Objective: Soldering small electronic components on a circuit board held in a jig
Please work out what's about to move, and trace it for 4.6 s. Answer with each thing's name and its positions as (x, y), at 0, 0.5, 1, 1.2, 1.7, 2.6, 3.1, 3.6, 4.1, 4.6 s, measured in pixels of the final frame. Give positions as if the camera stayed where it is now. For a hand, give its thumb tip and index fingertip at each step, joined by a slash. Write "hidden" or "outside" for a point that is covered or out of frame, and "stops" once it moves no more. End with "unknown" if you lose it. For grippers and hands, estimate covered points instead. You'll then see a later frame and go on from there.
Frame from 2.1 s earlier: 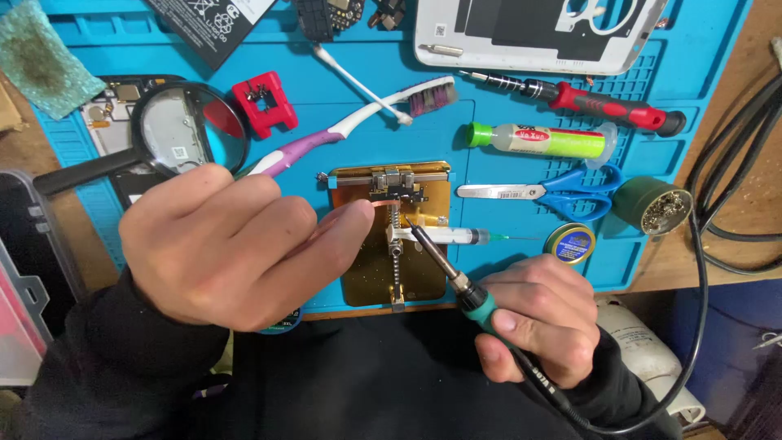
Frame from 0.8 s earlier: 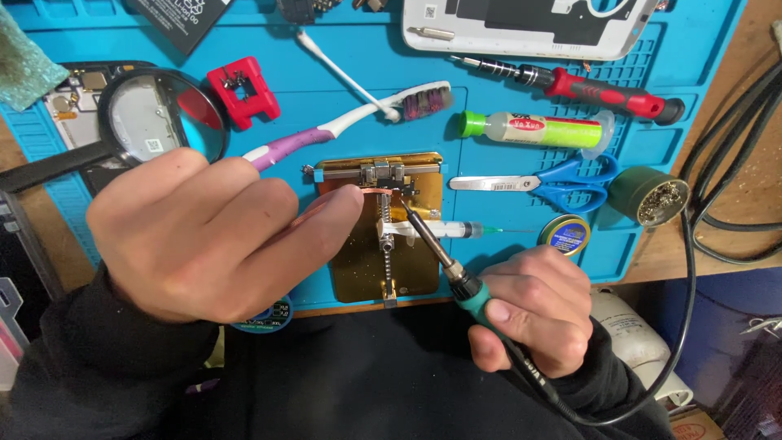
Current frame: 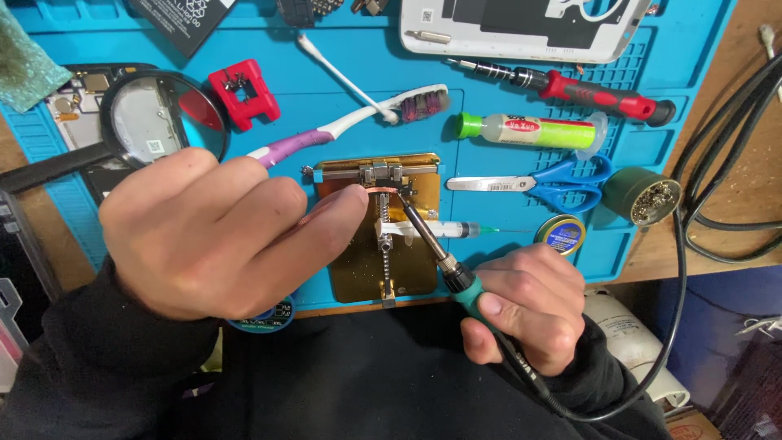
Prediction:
right hand: (472, 328)/(498, 307) (465, 323)/(492, 304) (466, 321)/(493, 305) (461, 323)/(489, 304) (459, 319)/(487, 305) (476, 328)/(504, 313) (465, 324)/(491, 311) (462, 322)/(488, 310) (453, 320)/(473, 307) (455, 328)/(475, 311)

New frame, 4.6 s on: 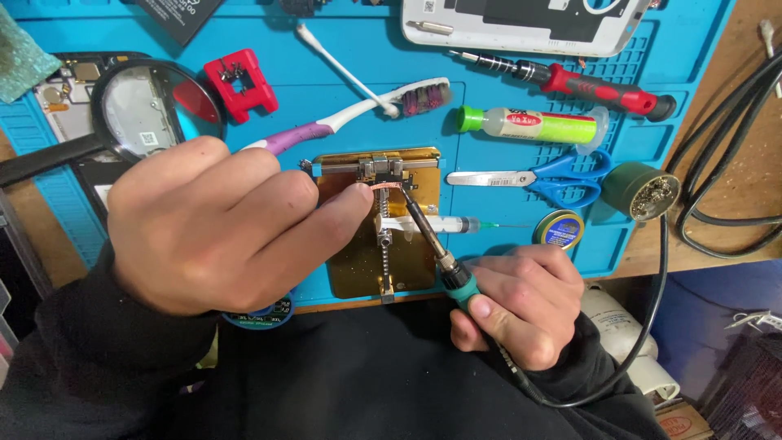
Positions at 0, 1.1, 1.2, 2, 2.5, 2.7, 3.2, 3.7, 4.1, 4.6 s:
left hand: (350, 192)/(356, 186) (345, 184)/(360, 189) (342, 185)/(361, 190) (335, 183)/(359, 186) (349, 186)/(366, 186) (352, 184)/(364, 186) (352, 174)/(366, 183) (352, 171)/(371, 184) (364, 176)/(372, 184) (356, 175)/(370, 185)
right hand: (459, 322)/(480, 306) (446, 312)/(467, 301) (446, 314)/(468, 304) (446, 311)/(469, 303) (448, 312)/(471, 302) (448, 312)/(471, 303) (452, 311)/(474, 303) (456, 315)/(480, 308) stops

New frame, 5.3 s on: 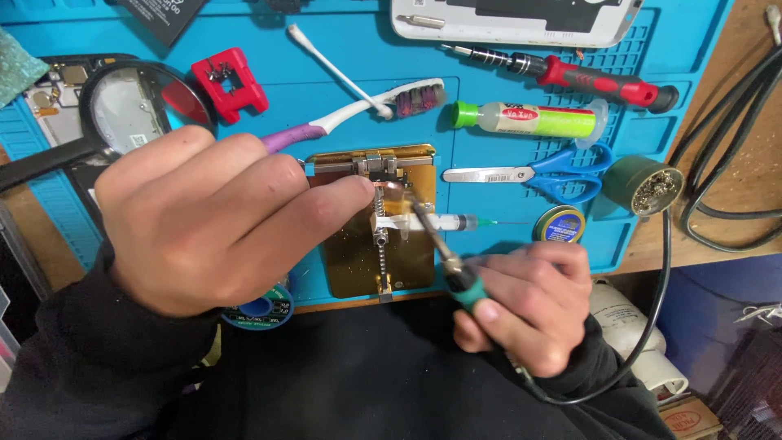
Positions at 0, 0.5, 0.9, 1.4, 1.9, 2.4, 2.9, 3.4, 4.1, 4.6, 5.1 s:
soldering iron with teal grip: (462, 281) (462, 280) (451, 280) (448, 278) (445, 277) stops
left hand: (339, 164)/(353, 181) (326, 178)/(349, 188) (329, 180)/(349, 183) (328, 182)/(353, 184) (334, 179)/(356, 184) (327, 175)/(356, 181) (324, 179)/(356, 181) (335, 178)/(357, 182) (335, 176)/(353, 184) (326, 178)/(355, 182) (326, 178)/(353, 182)
right hand: (460, 326)/(481, 310) (471, 325)/(495, 313) (457, 323)/(480, 308) (453, 319)/(471, 303) (449, 318)/(467, 303) (445, 317)/(468, 304) (443, 314)/(466, 308) stops

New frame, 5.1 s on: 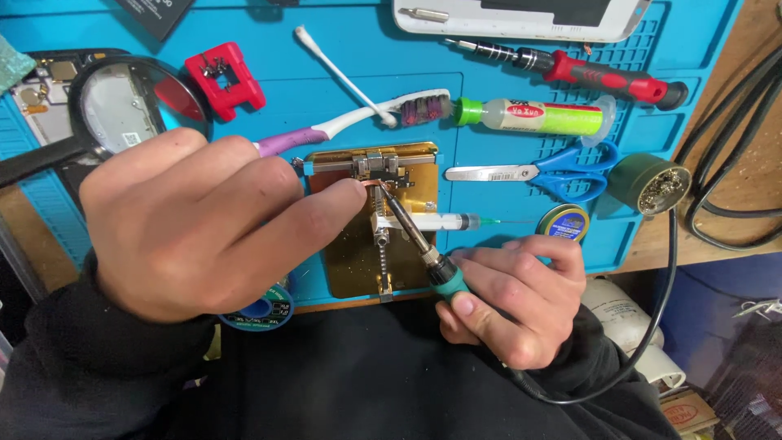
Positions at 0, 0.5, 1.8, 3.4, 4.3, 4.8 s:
soldering iron with teal grip: (442, 273) (446, 272) (739, 349) (590, 285) (470, 282) (459, 272)
copper desoldering braid: (371, 183) (376, 182) (324, 373) (382, 179) stops
left hand: (323, 176)/(351, 179) (334, 170)/(350, 176) (414, 413)/(381, 385) (354, 175)/(336, 193) (363, 193)/(355, 207) (361, 187)/(353, 205)
right hand: (442, 311)/(466, 307) (445, 312)/(468, 307) outside/(651, 402) (620, 360)/(598, 313) (487, 327)/(508, 306) (473, 316)/(492, 299)

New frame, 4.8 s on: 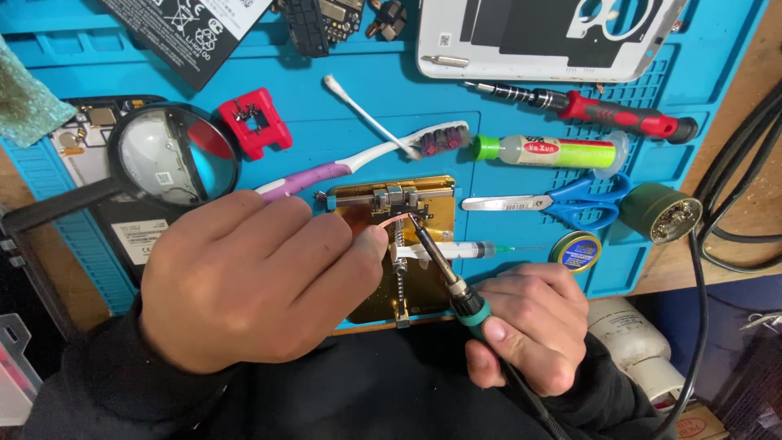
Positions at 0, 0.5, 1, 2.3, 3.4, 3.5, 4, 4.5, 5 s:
left hand: (373, 225)/(366, 243) (374, 225)/(367, 244) (373, 234)/(372, 244) (371, 217)/(369, 230) (374, 217)/(371, 226) (376, 219)/(372, 226) (376, 219)/(375, 222) stops
right hand: (482, 349)/(501, 332) (472, 344)/(493, 334) (470, 345)/(491, 335) (469, 343)/(492, 333) (463, 341)/(482, 332) stops

